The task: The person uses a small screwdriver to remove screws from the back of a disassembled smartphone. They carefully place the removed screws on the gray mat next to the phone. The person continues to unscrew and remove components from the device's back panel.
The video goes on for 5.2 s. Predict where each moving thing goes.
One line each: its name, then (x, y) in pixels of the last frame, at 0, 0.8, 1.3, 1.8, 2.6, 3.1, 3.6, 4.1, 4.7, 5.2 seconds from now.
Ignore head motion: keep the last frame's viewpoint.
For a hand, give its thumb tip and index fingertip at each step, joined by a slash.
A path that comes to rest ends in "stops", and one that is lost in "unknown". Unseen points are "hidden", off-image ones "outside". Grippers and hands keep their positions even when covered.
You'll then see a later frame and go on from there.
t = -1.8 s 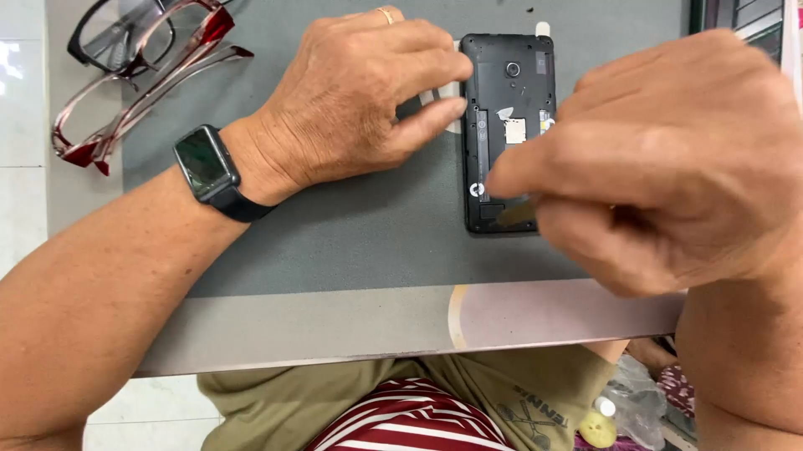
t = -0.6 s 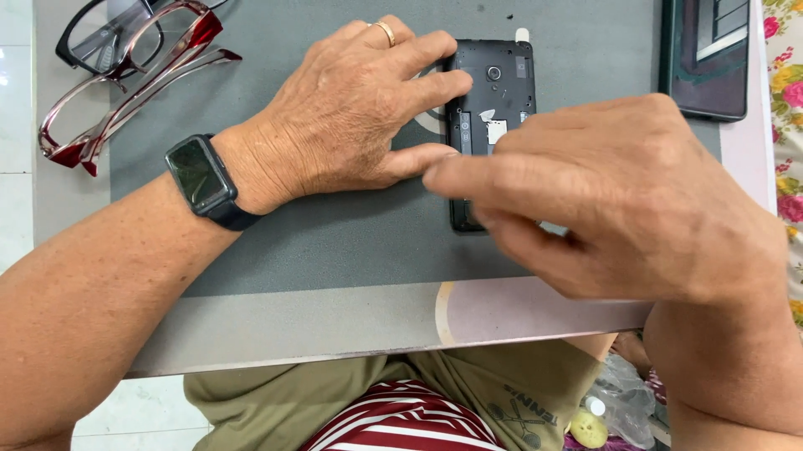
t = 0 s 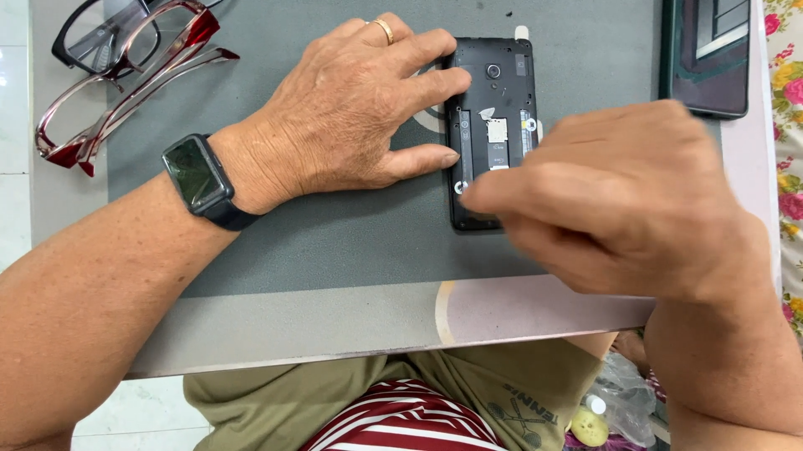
small brass-colored screwdriver: hidden hidden (539, 208) (511, 185) (497, 188) (489, 189) (484, 165) (484, 165) (483, 165) (491, 182)
left hand: (452, 162)/(457, 84) (452, 161)/(456, 86) (455, 132)/(451, 79) (421, 177)/(407, 154) (409, 253)/(407, 202) (410, 257)/(405, 209) (411, 261)/(409, 210) (412, 255)/(409, 207) (401, 219)/(441, 168) (422, 190)/(452, 166)
right hand: (510, 172)/(484, 204) (498, 200)/(466, 224) (516, 172)/(456, 160) (513, 192)/(439, 137) (517, 182)/(450, 135) (490, 188)/(430, 159) (480, 152)/(471, 118) (487, 153)/(451, 134) (488, 138)/(458, 114) (492, 141)/(471, 139)

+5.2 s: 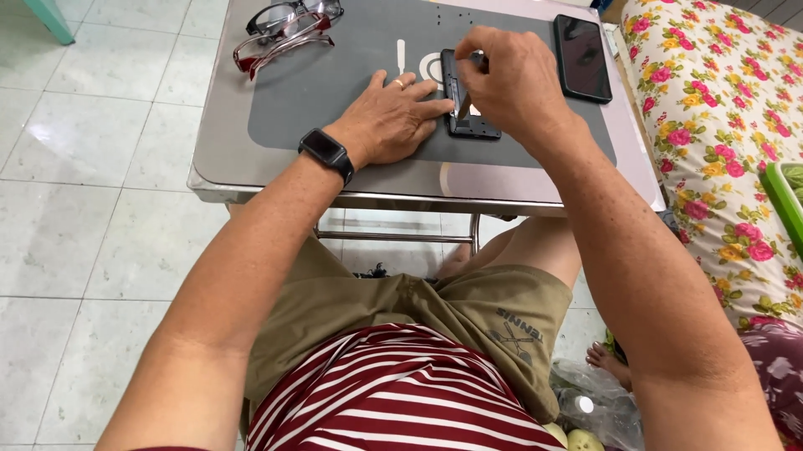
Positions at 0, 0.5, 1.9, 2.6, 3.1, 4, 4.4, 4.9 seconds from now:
right hand: (471, 59)/(461, 64) (479, 74)/(457, 60) (474, 72)/(469, 62) (466, 75)/(458, 64) (470, 65)/(469, 56) (480, 81)/(467, 51) (481, 74)/(464, 54) (484, 70)/(465, 55)

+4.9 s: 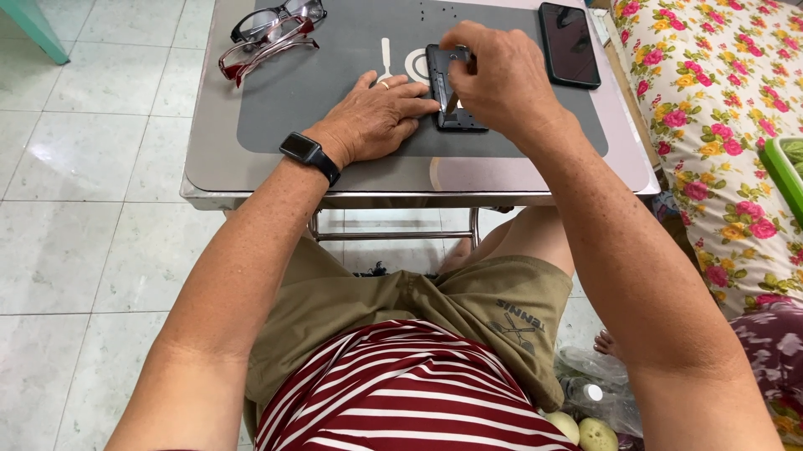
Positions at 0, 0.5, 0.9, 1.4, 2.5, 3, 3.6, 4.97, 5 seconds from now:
right hand: (466, 62)/(447, 48) (451, 64)/(450, 51) (451, 68)/(449, 52) (459, 62)/(456, 52) (464, 60)/(448, 43) (465, 73)/(431, 49) (449, 67)/(446, 54) (460, 76)/(434, 48) (463, 78)/(430, 48)

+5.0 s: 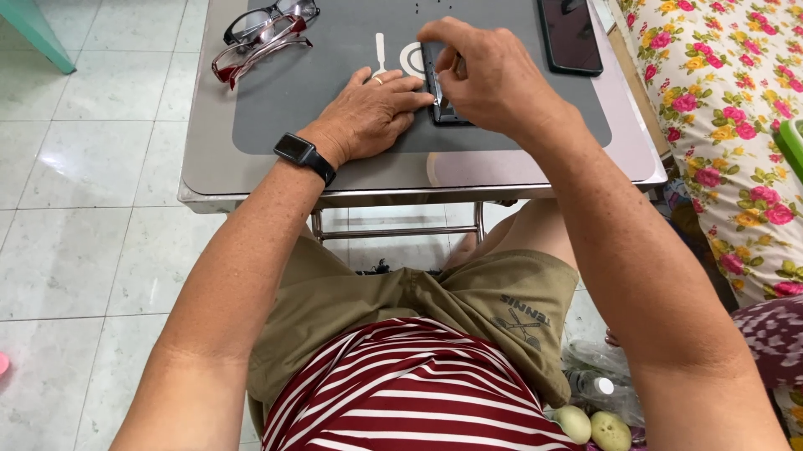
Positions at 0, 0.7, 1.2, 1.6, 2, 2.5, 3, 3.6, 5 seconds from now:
left hand: (410, 112)/(431, 106) (409, 111)/(431, 106) (409, 111)/(432, 103) (409, 113)/(433, 100) (409, 113)/(434, 99) (408, 113)/(429, 103) (408, 112)/(434, 100) (408, 110)/(432, 109) (412, 107)/(383, 117)
right hand: (456, 71)/(420, 42) (459, 69)/(418, 40) (459, 54)/(446, 19) (452, 57)/(449, 20) (451, 58)/(442, 30) (460, 62)/(443, 54) (446, 59)/(445, 41) (463, 68)/(438, 37) (457, 60)/(440, 37)

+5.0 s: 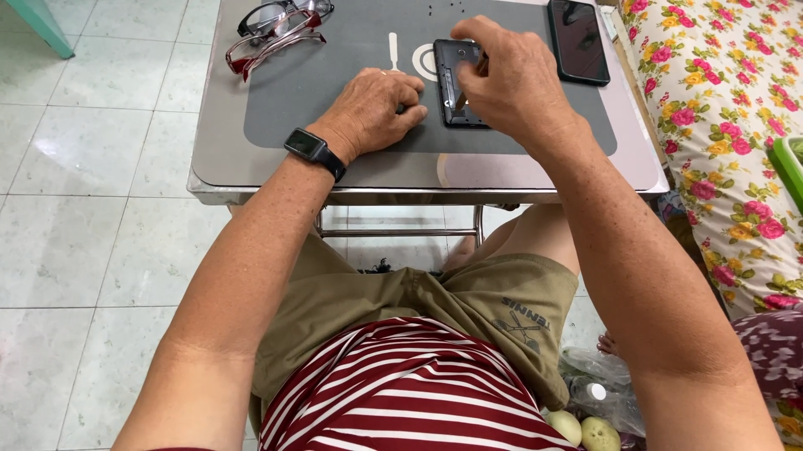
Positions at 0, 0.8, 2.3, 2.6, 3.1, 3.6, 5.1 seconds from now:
left hand: (424, 108)/(395, 117) (423, 94)/(446, 102) (422, 95)/(445, 108) (417, 100)/(442, 107) (425, 98)/(447, 97) (426, 99)/(446, 96) (423, 101)/(437, 107)
right hand: (473, 63)/(457, 40) (485, 64)/(464, 35) (475, 72)/(462, 40) (473, 59)/(466, 57) (483, 72)/(460, 37) (476, 71)/(456, 39) (470, 76)/(439, 49)

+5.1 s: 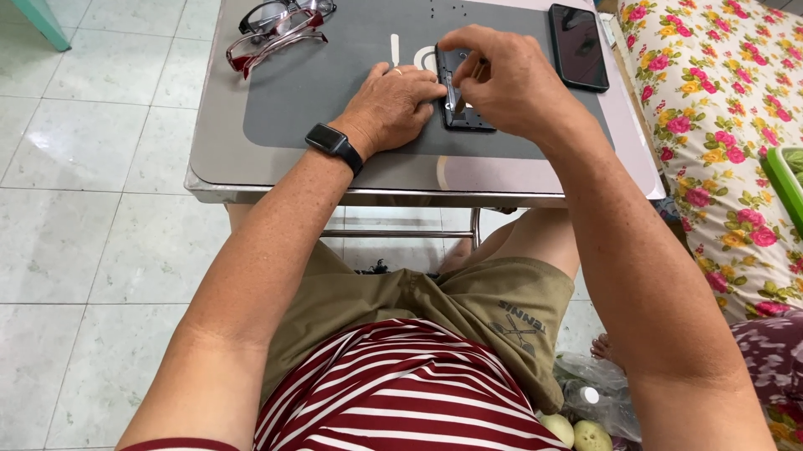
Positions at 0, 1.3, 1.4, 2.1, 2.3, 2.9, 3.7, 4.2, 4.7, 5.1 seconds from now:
small brass-colored screwdriver: (470, 88) (472, 81) (470, 87) (473, 86) (473, 87) (476, 87) (476, 89) (484, 77) hidden hidden
left hand: (424, 103)/(437, 110) (423, 103)/(441, 104) (425, 104)/(443, 102) (426, 105)/(444, 102) (426, 104)/(445, 102) (427, 105)/(444, 99) (426, 107)/(442, 101) (430, 113)/(449, 100) (428, 114)/(445, 93) (425, 119)/(433, 98)
right hand: (472, 79)/(441, 52) (467, 77)/(451, 51) (467, 72)/(460, 49) (473, 76)/(455, 50) (475, 79)/(453, 56) (468, 76)/(464, 53) (478, 77)/(468, 48) (482, 80)/(453, 51) (472, 81)/(464, 64) (471, 78)/(442, 68)

